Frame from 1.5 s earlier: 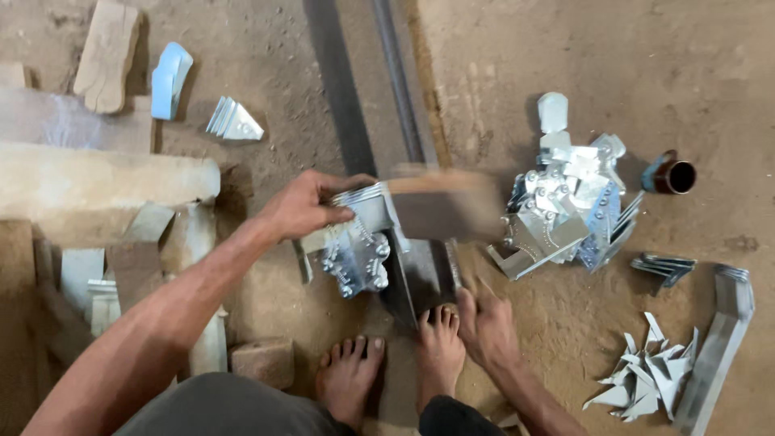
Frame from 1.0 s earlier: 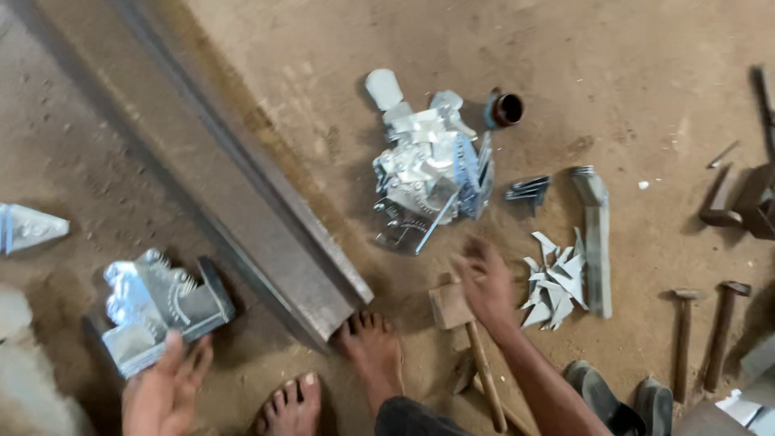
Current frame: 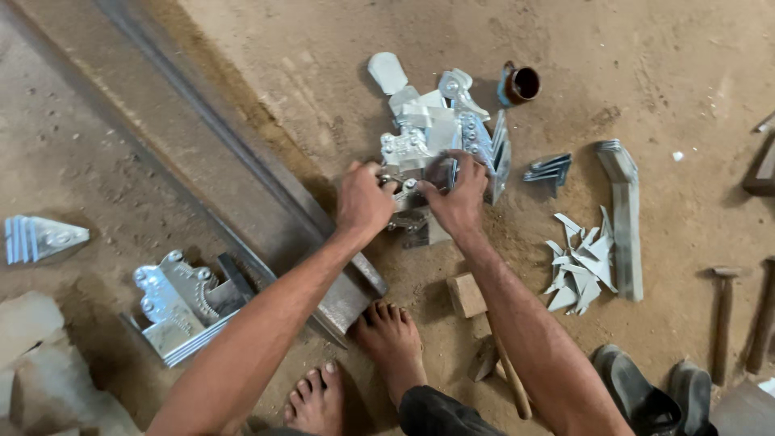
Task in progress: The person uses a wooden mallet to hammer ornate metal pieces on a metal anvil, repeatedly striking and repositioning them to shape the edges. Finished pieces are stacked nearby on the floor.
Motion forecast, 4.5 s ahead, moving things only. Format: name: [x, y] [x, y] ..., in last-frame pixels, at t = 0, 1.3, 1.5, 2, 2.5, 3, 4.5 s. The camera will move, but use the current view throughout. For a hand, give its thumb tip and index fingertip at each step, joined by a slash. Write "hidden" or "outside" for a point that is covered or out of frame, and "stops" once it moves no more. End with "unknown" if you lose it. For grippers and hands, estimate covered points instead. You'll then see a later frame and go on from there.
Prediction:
wooden mallet: [470, 294] [470, 294] [470, 294] [448, 303] [463, 262] [303, 192] [416, 170]
stack of ornate metal plates: [421, 194] [379, 242] [335, 234] [153, 285] [180, 268] [186, 265] [190, 245]
left hand: [403, 177]/[385, 160] [315, 270]/[285, 232] [351, 386]/[357, 356] [188, 292]/[192, 284] [213, 268]/[220, 261] [235, 266]/[241, 259] [249, 275]/[235, 272]
right hand: [416, 182]/[452, 143] [375, 268]/[375, 262] [354, 253]/[344, 270] [441, 289]/[439, 265] [418, 300]/[422, 285] [382, 264]/[378, 279] [430, 260]/[428, 267]

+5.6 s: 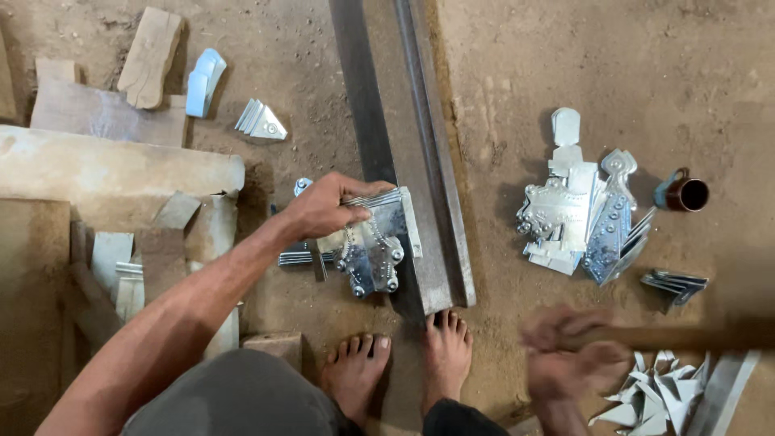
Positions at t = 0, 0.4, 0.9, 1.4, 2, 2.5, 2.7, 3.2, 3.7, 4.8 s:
wooden mallet: [745, 285] [468, 212] [569, 343] [569, 343] [569, 343] [569, 343] [569, 343] [569, 343] [569, 343] [558, 317]
stack of ornate metal plates: [373, 240] [374, 242] [305, 229] stops
stack of ornate metal plates: [555, 212] [555, 212] [555, 212] [519, 206] [505, 221] [463, 256] [459, 241] [471, 237] [458, 233] [337, 189]
left hand: [367, 214]/[388, 186] [366, 219]/[389, 189] [298, 257]/[285, 233] [384, 257]/[385, 250] [492, 240]/[473, 156] [442, 245]/[452, 220] [432, 221]/[445, 194] [447, 219]/[467, 182] [426, 240]/[416, 219] [356, 210]/[357, 196]
right hand: [563, 320]/[540, 308] [519, 308]/[511, 317] [588, 332]/[603, 318] [503, 232]/[562, 214] [495, 259]/[510, 256] [546, 290]/[538, 248] [515, 244]/[565, 224] [472, 280]/[478, 268] [459, 265]/[460, 256] [492, 339]/[497, 320]

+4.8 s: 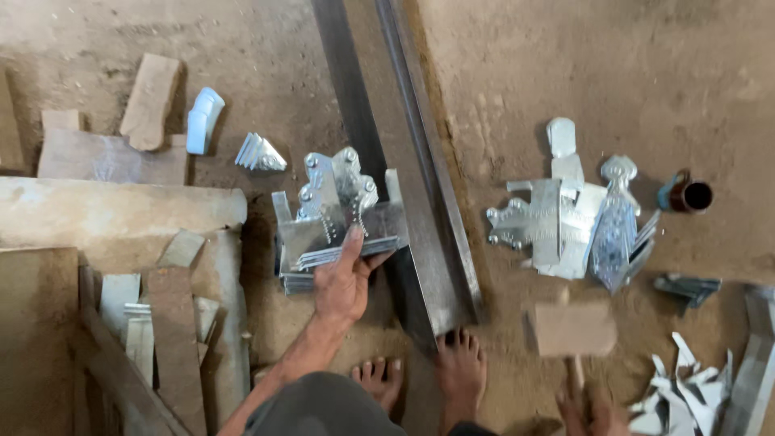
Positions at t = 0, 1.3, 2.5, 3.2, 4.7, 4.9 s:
wooden mallet: [572, 328] [533, 164] [458, 205] [743, 326] [570, 335] [570, 335]
stack of ornate metal plates: [339, 216] [357, 216] [373, 258] [377, 259] [305, 251] [305, 251]
stack of ornate metal plates: [545, 225] [545, 225] [545, 225] [545, 225] [520, 233] [523, 238]
left hand: [360, 235]/[360, 221] [370, 239]/[366, 224] [367, 238]/[387, 206] [374, 234]/[393, 205] [366, 298]/[373, 297] [407, 298]/[411, 295]
right hand: [505, 355]/[509, 335] [526, 309]/[515, 302] [501, 289]/[481, 312] [600, 327]/[551, 327] [526, 235]/[600, 224] [533, 241]/[576, 235]

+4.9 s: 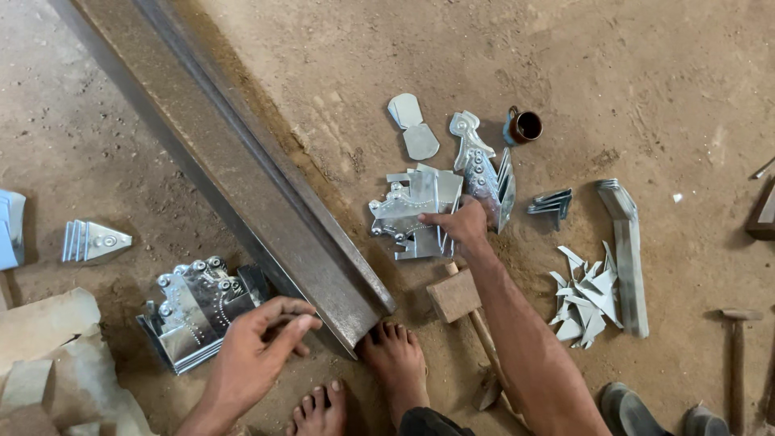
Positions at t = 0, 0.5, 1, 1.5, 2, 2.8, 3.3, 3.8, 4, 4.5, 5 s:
wooden mallet: [455, 296] [455, 296] [455, 296] [455, 296] [455, 296] [458, 235] [344, 173] [468, 120] [322, 170] [448, 188] [370, 197]
stack of ornate metal plates: [415, 212] [350, 245] [352, 268] [373, 240] [320, 252] [215, 257] [217, 255] [217, 256] [214, 257] [222, 254] [270, 283]
left hand: [304, 322]/[311, 316] [334, 267]/[302, 178] [330, 256]/[328, 198] [354, 331]/[351, 310] [339, 297]/[342, 282] [233, 272]/[225, 254] [240, 266]/[244, 252] [235, 262]/[240, 248] [237, 268]/[233, 253] [246, 263]/[244, 251] [253, 274]/[261, 253]
right hand: [416, 214]/[453, 193] [345, 286]/[347, 263] [376, 295]/[380, 283] [372, 278]/[368, 276] [349, 283]/[335, 292] [477, 317]/[473, 305] [383, 316]/[389, 291] [449, 260]/[432, 270] [413, 262]/[422, 278] [400, 267]/[402, 267] [435, 270]/[426, 286]

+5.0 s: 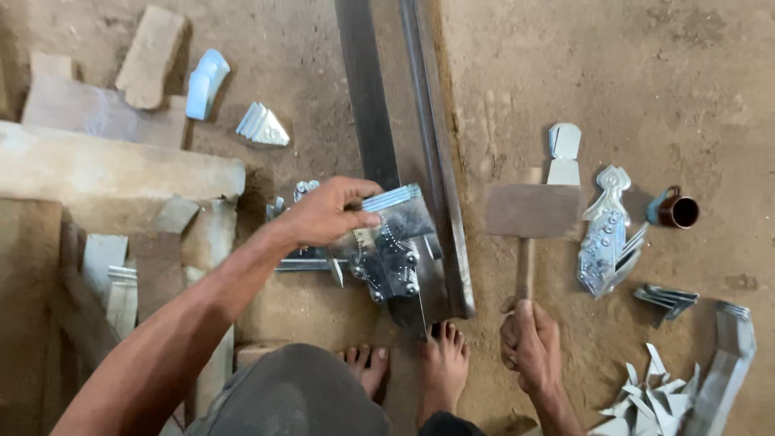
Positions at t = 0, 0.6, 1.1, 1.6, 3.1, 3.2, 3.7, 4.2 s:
wooden mallet: [532, 211] [713, 272] [508, 209] [542, 222] [533, 310] stops
stack of ornate metal plates: [387, 240] [368, 239] [368, 239] [373, 232] [335, 220] [390, 236] [402, 228] [403, 229]
left hand: [377, 225]/[389, 209] [366, 217]/[390, 186] [369, 214]/[391, 185] [363, 215]/[375, 181] [325, 206]/[315, 190] [382, 209]/[378, 183] [391, 250]/[372, 219] [397, 263]/[374, 222]
right hand: [527, 305]/[508, 314] [610, 352]/[566, 322] [508, 292]/[496, 297] [526, 317]/[515, 344] [485, 285]/[488, 262] [466, 252]/[457, 215] [431, 244]/[429, 229] [433, 249]/[432, 225]

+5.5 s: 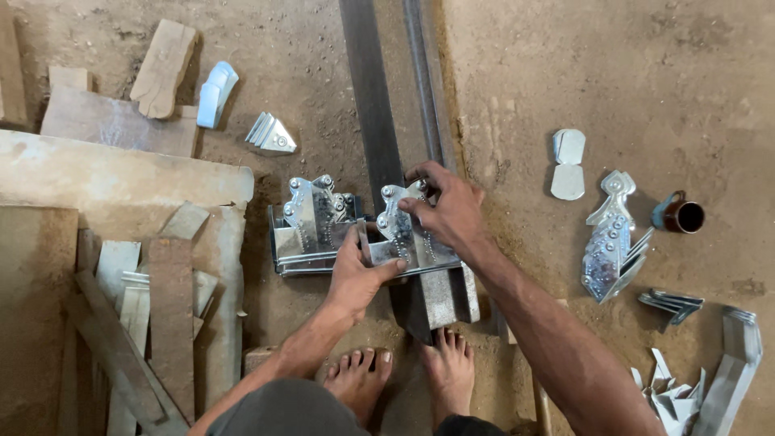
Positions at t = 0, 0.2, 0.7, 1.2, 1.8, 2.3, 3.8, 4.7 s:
wooden mallet: [527, 321] [527, 321] [527, 321] [527, 321] [536, 320] [526, 250] [560, 277] [510, 272]
left hand: [405, 261]/[379, 225] [401, 210]/[361, 162] [442, 200]/[388, 144] [436, 179]/[386, 121] [419, 260]/[396, 182] [417, 265]/[402, 188] [422, 244]/[467, 219] [417, 274]/[400, 207]
right hand: [398, 208]/[408, 180] [400, 201]/[411, 173] [404, 208]/[416, 165] [411, 186]/[418, 150] [532, 393]/[547, 383] [500, 327]/[490, 347] [543, 359]/[524, 385] [491, 352]/[494, 369]

